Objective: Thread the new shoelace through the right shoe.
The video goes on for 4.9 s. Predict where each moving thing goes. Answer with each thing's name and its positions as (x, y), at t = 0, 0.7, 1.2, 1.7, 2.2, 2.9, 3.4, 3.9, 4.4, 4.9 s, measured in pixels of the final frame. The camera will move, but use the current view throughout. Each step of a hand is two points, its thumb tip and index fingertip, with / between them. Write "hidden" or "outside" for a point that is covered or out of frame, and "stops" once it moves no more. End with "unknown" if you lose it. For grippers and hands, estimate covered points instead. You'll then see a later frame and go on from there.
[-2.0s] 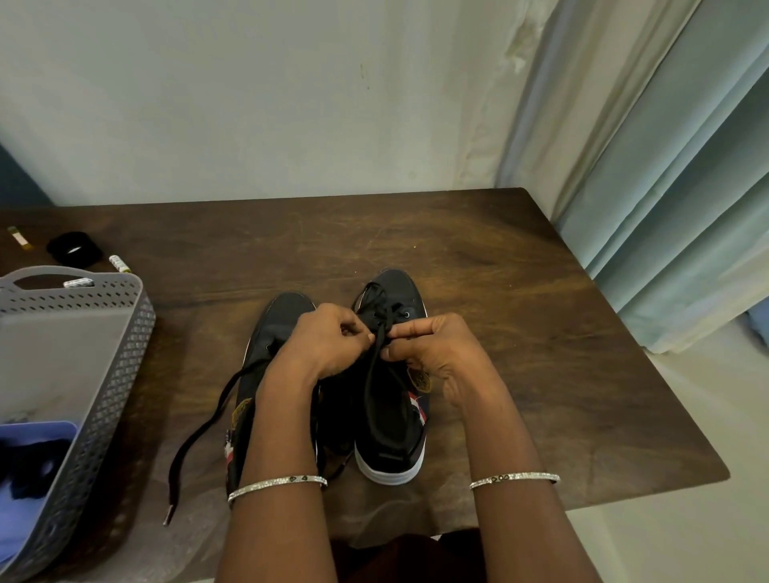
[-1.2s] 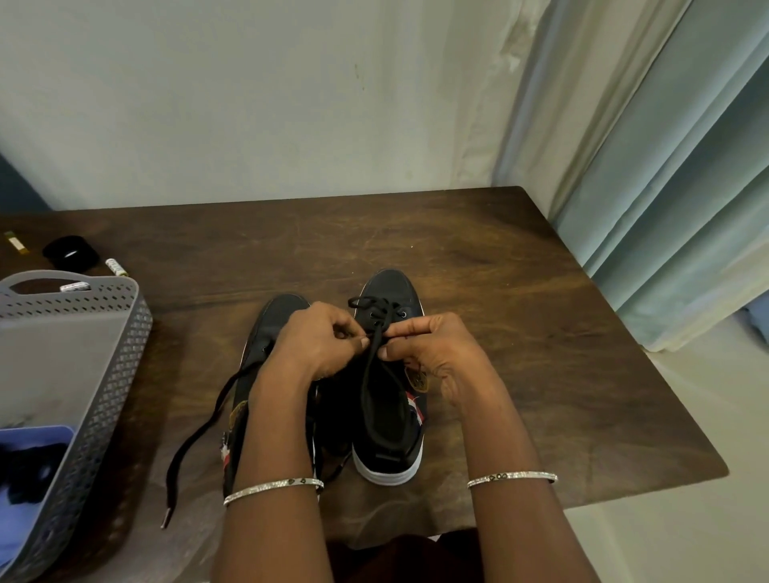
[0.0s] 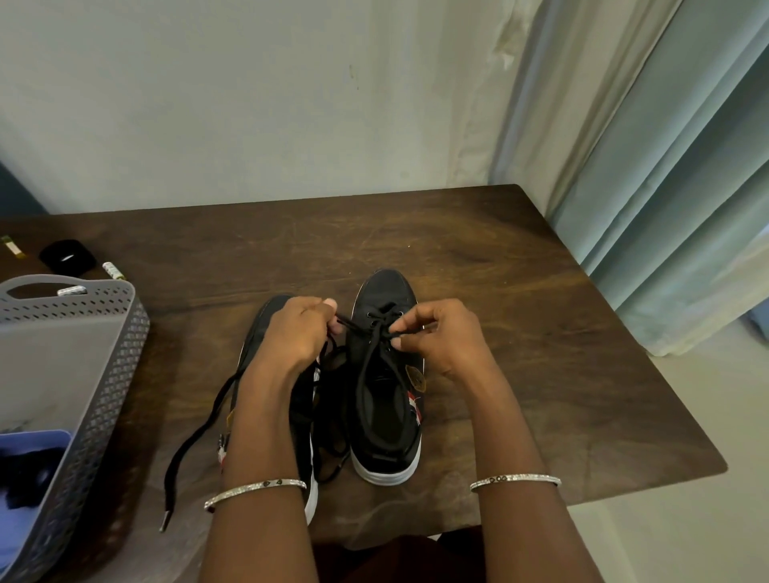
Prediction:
black sneaker with white sole: (384, 380) (385, 381) (386, 381) (384, 380) (384, 379) (384, 381) (384, 381) (382, 381) (395, 378) (407, 376)
black shoelace: (364, 326) (375, 323) (375, 322) (372, 323) (368, 327) (373, 322) (371, 324) (367, 320) (374, 318) (373, 305)
left hand: (335, 299)/(342, 334) (364, 338)/(369, 339) (362, 318)/(364, 334) (351, 325)/(356, 343) (342, 315)/(353, 329) (354, 335)/(358, 350) (346, 341)/(359, 345) (354, 325)/(357, 308) (362, 305)/(354, 303) (361, 279)/(372, 269)
right hand: (390, 341)/(390, 326) (386, 339)/(386, 327) (385, 330)/(387, 340) (389, 315)/(385, 324) (391, 335)/(388, 324) (378, 332)/(381, 322) (384, 348)/(386, 342) (382, 373)/(395, 341) (402, 362)/(404, 333) (369, 325)/(369, 305)

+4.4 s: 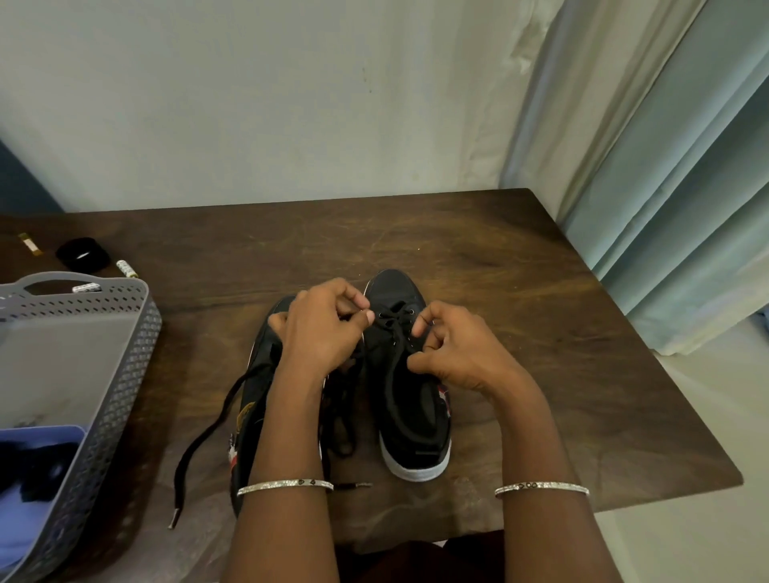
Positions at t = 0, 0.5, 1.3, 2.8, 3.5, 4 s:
black sneaker with white sole: (405, 381) (417, 380) (420, 374) stops
black shoelace: (384, 321) (384, 308) (426, 280) (431, 296) (432, 307) (406, 321)
left hand: (373, 307)/(365, 305) (373, 282)/(385, 273) (385, 302)/(387, 303) (379, 296)/(388, 321) (356, 294)/(366, 317) (405, 299)/(425, 291)
right hand: (412, 366)/(415, 337) (379, 328)/(379, 308) (464, 249)/(446, 251) (450, 266)/(427, 308) (444, 297)/(440, 321) (406, 301)/(404, 316)

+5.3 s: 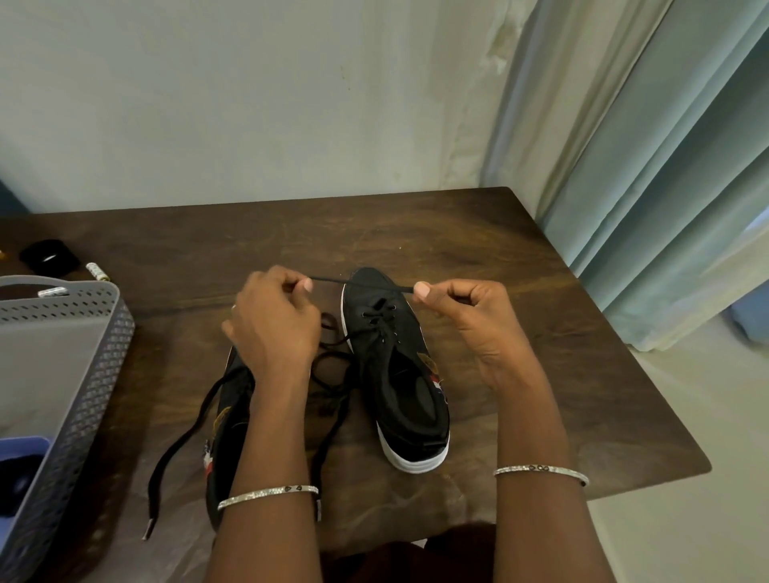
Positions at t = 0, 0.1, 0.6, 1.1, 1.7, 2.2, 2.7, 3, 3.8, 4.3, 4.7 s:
black shoelace: (364, 285) (367, 290) (391, 321) (391, 311) (390, 310) (394, 316) (395, 315) (394, 315) (399, 315) (392, 313) (393, 313)
left hand: (299, 281)/(305, 285) (290, 287)/(297, 291) (395, 282)/(413, 291) (383, 303)/(385, 307) (394, 314)/(395, 321) (392, 322)/(391, 325) (394, 321)/(393, 327) (394, 319)/(394, 323) (398, 319)/(388, 315) (394, 319)/(396, 324) (396, 321)/(397, 324)
right hand: (422, 288)/(419, 305) (434, 286)/(432, 305) (383, 312)/(393, 311) (395, 324)/(401, 305) (410, 334)/(396, 331) (416, 340)/(400, 335) (420, 341)/(401, 335) stops

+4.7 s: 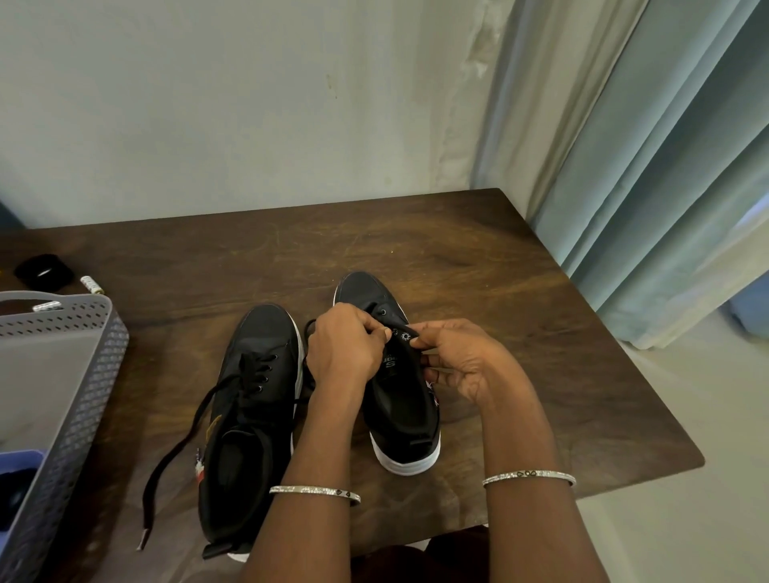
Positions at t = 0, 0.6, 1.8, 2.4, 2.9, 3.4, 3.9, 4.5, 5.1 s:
black shoelace: (383, 316) (385, 317) (411, 297) (404, 298) (386, 324) (410, 334) (381, 319) (383, 318) (373, 319)
left hand: (387, 324)/(388, 327) (389, 321)/(387, 320) (400, 356)/(315, 298) (398, 358)/(327, 304) (400, 355)/(334, 305) (401, 357)/(361, 317) (370, 327)/(375, 322) (373, 322)/(372, 328) (321, 314)/(333, 321)
right hand: (415, 347)/(394, 334) (397, 327)/(391, 333) (435, 271)/(430, 273) (415, 294)/(408, 290) (400, 334)/(402, 340) (426, 291)/(437, 303) (392, 318)/(396, 335) (395, 323)/(394, 337) (403, 322)/(401, 343)

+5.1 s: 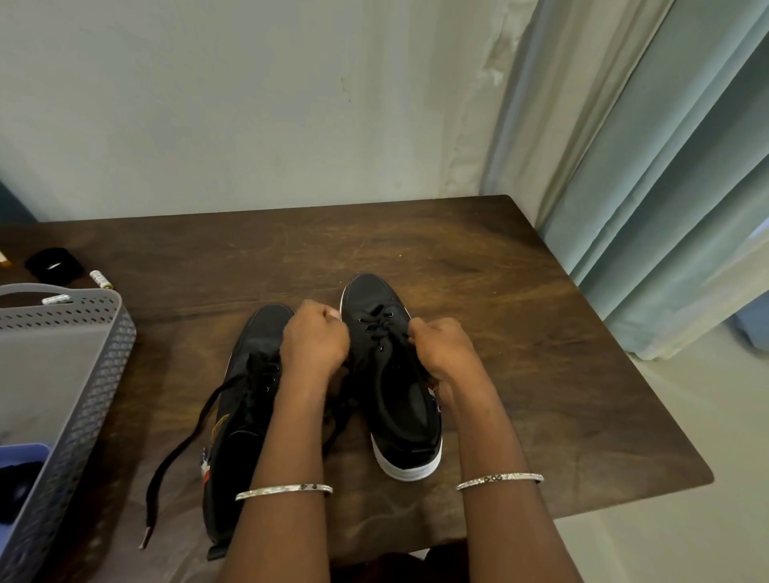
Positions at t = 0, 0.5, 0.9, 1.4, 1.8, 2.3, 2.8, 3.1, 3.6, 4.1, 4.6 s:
black shoelace: (381, 323) (384, 324) (381, 323) (379, 323) (379, 323) (379, 323) (411, 331) (431, 327) (436, 302) (412, 283) (431, 323)
left hand: (330, 316)/(341, 324) (371, 339)/(370, 354) (342, 332)/(349, 336) (374, 337)/(369, 341) (360, 331)/(350, 338) (359, 336)/(352, 345) (364, 295)/(375, 299) (411, 317)/(412, 324) (419, 299)/(427, 275) (308, 291)/(313, 294) (318, 299)/(321, 281)
right hand: (411, 326)/(409, 348) (400, 330)/(403, 348) (412, 344)/(412, 345) (399, 331)/(403, 352) (404, 335)/(399, 341) (402, 338)/(404, 347) (415, 319)/(409, 340) (421, 298)/(421, 326) (443, 278)/(440, 306) (515, 271)/(505, 288) (528, 265)/(510, 268)

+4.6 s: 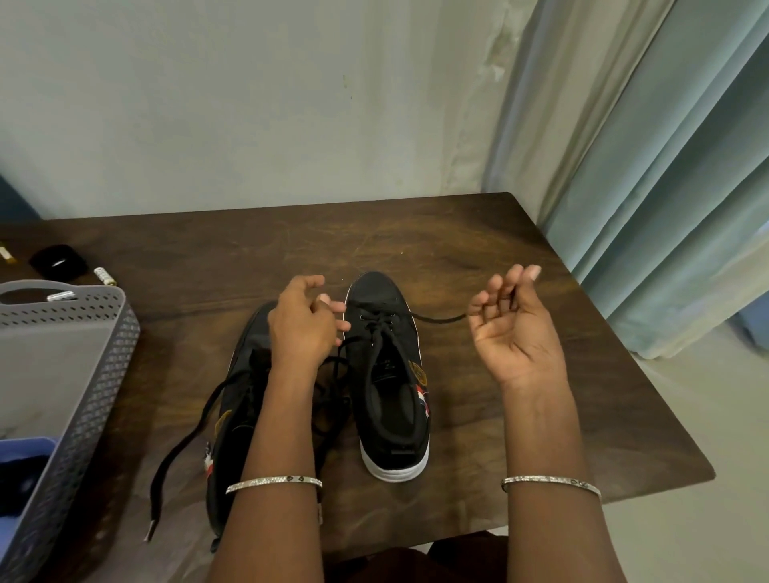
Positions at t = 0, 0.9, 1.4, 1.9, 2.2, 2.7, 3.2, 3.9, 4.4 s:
black shoelace: (433, 320) (394, 330) (384, 327) (386, 327) (385, 326) (375, 330) (373, 329) (361, 326) (338, 327)
left hand: (320, 296)/(323, 278) (378, 345)/(369, 339) (359, 346)/(364, 348) (362, 346)/(361, 346) (360, 345)/(363, 345) (348, 329)/(355, 340) (358, 334)/(355, 325) (353, 330)/(344, 326) (296, 299)/(298, 310)
right hand: (529, 262)/(511, 265) (394, 333)/(393, 342) (379, 332)/(380, 349) (379, 332)/(382, 348) (373, 331)/(375, 348) (370, 364)/(372, 346) (371, 371)/(370, 346) (371, 365)/(372, 338) (372, 364)/(373, 340)

